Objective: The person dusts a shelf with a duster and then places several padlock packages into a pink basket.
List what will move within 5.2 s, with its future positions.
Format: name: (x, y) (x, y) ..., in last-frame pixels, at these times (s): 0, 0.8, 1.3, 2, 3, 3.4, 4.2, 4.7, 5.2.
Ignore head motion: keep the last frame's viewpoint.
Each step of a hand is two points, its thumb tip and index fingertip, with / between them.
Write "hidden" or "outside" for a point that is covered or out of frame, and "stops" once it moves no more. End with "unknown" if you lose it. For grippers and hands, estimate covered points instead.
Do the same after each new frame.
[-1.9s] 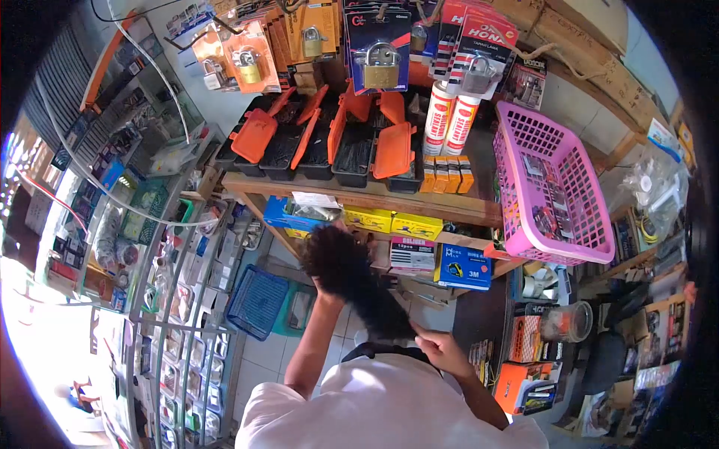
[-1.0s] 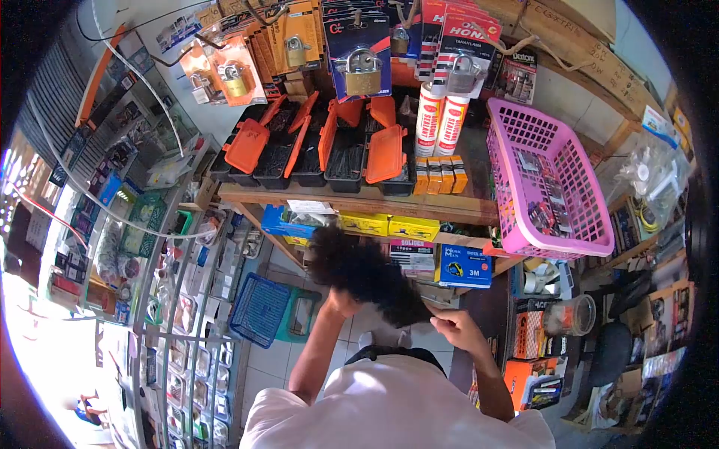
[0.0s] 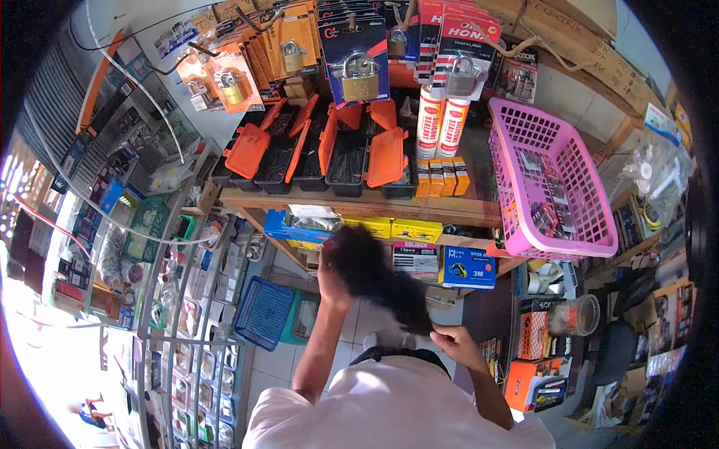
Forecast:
black feather duster with pink handle: (382, 281) (393, 268) (377, 279) (379, 272) (366, 299) (486, 209) (480, 186) stops
red HONA padlock package: hidden (346, 265) (345, 266) (344, 268) (336, 238) (336, 258) (357, 267) (470, 218) (489, 106)
left hand: (324, 245)/(350, 230) (340, 251)/(348, 247) (311, 251)/(344, 229) (316, 253)/(346, 235) (314, 250)/(343, 232) (312, 246)/(338, 234) (343, 253)/(350, 250) (454, 189)/(450, 198) (490, 115)/(480, 76)
right hand: (431, 339)/(429, 333) (440, 327)/(440, 338) (430, 335)/(427, 328) (423, 334)/(425, 338) (430, 341)/(431, 348) (495, 274)/(486, 249) (451, 291)/(431, 294) (470, 272)/(478, 247) (523, 137)/(500, 138)

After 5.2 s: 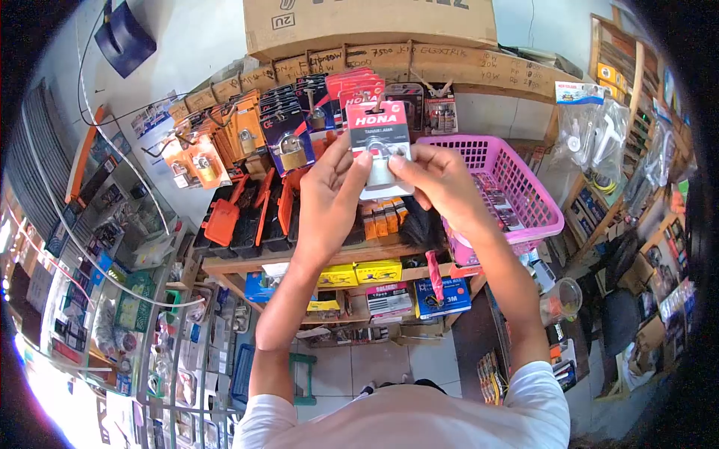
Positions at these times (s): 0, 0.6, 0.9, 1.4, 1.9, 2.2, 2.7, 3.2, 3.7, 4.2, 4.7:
black feather duster with pink handle: (420, 227) (420, 227) (420, 227) (420, 227) (420, 227) (420, 227) (420, 227) (420, 227) (418, 217) (421, 251) (341, 339)
red HONA padlock package: (380, 148) (368, 125) stops
red HONA padlock package: hidden hidden hidden hidden (467, 194) (464, 190) (467, 163) (397, 281) (363, 302) (323, 301) (294, 291)
left hand: (367, 155)/(363, 131) (341, 281)/(338, 246) (333, 335)/(328, 326) (345, 331)/(341, 324) (343, 346)/(340, 341) (346, 357)/(346, 353) (351, 345)/(357, 342) (372, 284)/(405, 280) (342, 294)/(369, 287) (300, 299)/(323, 285) (275, 298)/(295, 279)
right hand: (393, 161)/(386, 168) (437, 153)/(443, 161) (467, 187)/(479, 190) (433, 203)/(450, 209) (463, 195)/(463, 189) (462, 196)/(462, 185) (466, 178)/(464, 158) (412, 324)/(399, 312) (434, 275)/(429, 277) (428, 340)/(426, 329) (415, 383)/(409, 368)

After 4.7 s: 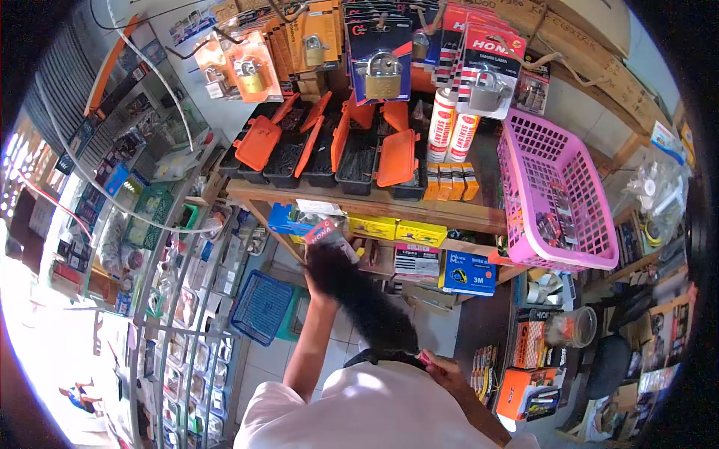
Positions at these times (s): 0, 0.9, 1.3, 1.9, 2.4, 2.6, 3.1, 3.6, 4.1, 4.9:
black feather duster with pink handle: (365, 301) (361, 300) (361, 295) (362, 286) (367, 275) (375, 273) (374, 286) (382, 281) (386, 281) (387, 297)
red HONA padlock package: (329, 240) (323, 237) (326, 233) (324, 248) (322, 260) (324, 259) (323, 240) (331, 232) (336, 228) (349, 231)
left hand: (306, 244)/(334, 226) (311, 253)/(335, 234) (312, 259)/(330, 232) (323, 260)/(344, 233) (303, 252)/(330, 235) (304, 252)/(332, 239) (311, 241)/(338, 226) (315, 236)/(342, 223) (334, 233)/(356, 224) (324, 238)/(350, 225)

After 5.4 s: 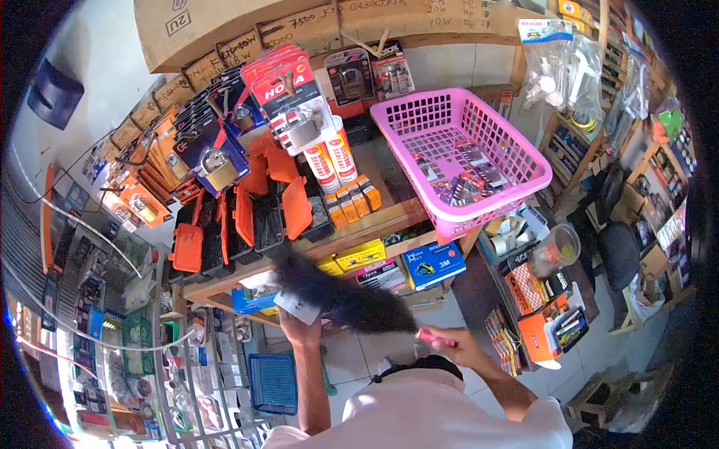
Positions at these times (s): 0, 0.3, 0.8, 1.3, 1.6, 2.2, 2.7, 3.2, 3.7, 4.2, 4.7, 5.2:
black feather duster with pink handle: (346, 301) (406, 208) (388, 186) stops
red HONA padlock package: (297, 304) (305, 304) (326, 298) (354, 276) (326, 176) (310, 131) (303, 116) stops
red HONA long-shackle padlock package: (467, 152) (467, 152) (467, 152) (467, 152) (467, 152) (467, 152) (467, 152) (467, 150) (467, 149) (463, 146) (462, 139) (471, 200)
left hand: (280, 301)/(290, 285) (294, 298)/(305, 290) (307, 290)/(312, 284) (333, 263)/(332, 267) (294, 153)/(295, 164) (280, 122)/(289, 136) (324, 166)/(307, 156) (375, 244)/(334, 201) (477, 265)/(460, 216) (469, 271)/(451, 225) (474, 260)/(451, 221) (465, 232)/(436, 190)
right hand: (431, 347)/(424, 329) (437, 272)/(433, 253) (437, 252)/(423, 259) (418, 288)/(399, 256) (350, 229)/(339, 217) (336, 165)/(326, 186) (321, 140)/(317, 153) (429, 141)/(422, 138) (482, 159)/(462, 142) (484, 161)/(459, 144) (478, 149)/(451, 117) (494, 217)/(461, 152)

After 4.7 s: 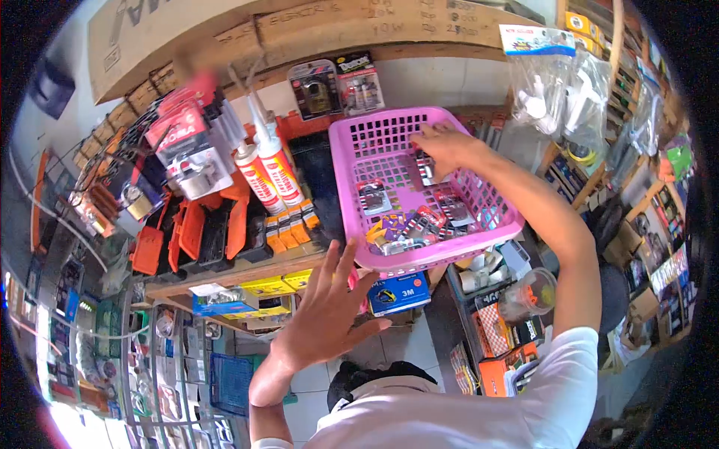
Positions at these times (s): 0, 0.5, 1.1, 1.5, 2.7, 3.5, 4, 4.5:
black feather duster with pink handle: (327, 208) (327, 208) (327, 208) (325, 222) (301, 362) (309, 334) (321, 340) (326, 318)
red HONA long-shackle padlock package: (426, 167) (353, 270) (267, 334) (267, 347) (249, 315) (271, 302) (285, 293) (270, 309)
left hand: (387, 320)/(370, 270) (345, 303)/(339, 240) (242, 331)/(277, 313) (242, 346)/(272, 328) (232, 323)/(253, 299) (252, 311)/(273, 292) (271, 289)/(302, 276) (257, 293)/(285, 273)
right hand: (442, 181)/(415, 141) (397, 286)/(325, 213) (365, 331)/(372, 299) (357, 277)/(337, 280) (382, 391)/(379, 386) (389, 376)/(385, 373) (406, 381)/(403, 370) (400, 374)/(397, 363)

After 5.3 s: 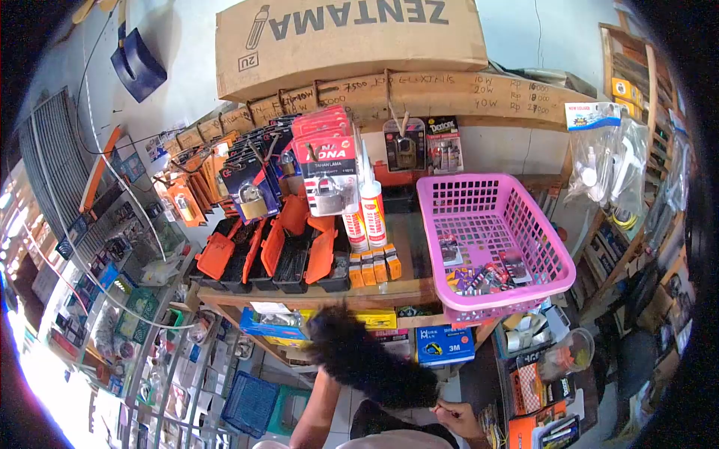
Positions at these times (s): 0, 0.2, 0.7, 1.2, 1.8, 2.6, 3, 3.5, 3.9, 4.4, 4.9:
black feather duster with pink handle: (371, 361) (392, 339) (385, 344) (365, 350) (375, 344) (421, 263) stops
red HONA long-shackle padlock package: (333, 325) (329, 323) (334, 300) (357, 298) (369, 296) (355, 317) (357, 327) (420, 284) (409, 169) (403, 171) (394, 133)
left hand: (357, 332)/(348, 323) (317, 313)/(337, 302) (304, 302)/(350, 285) (378, 315)/(345, 288) (324, 299)/(362, 281) (333, 302)/(349, 290) (349, 318)/(358, 308) (426, 285)/(405, 244) (410, 189)/(371, 142) (443, 273)/(396, 199) (454, 331)/(447, 275)
right hand: (438, 408)/(433, 402) (442, 407)/(436, 405) (437, 410)/(433, 404) (425, 413)/(422, 413) (431, 409)/(425, 408) (421, 319)/(418, 308) (426, 339)/(427, 330) (418, 336)/(436, 300) (421, 194)/(409, 197) (417, 191)/(407, 197) (401, 147)/(398, 151)

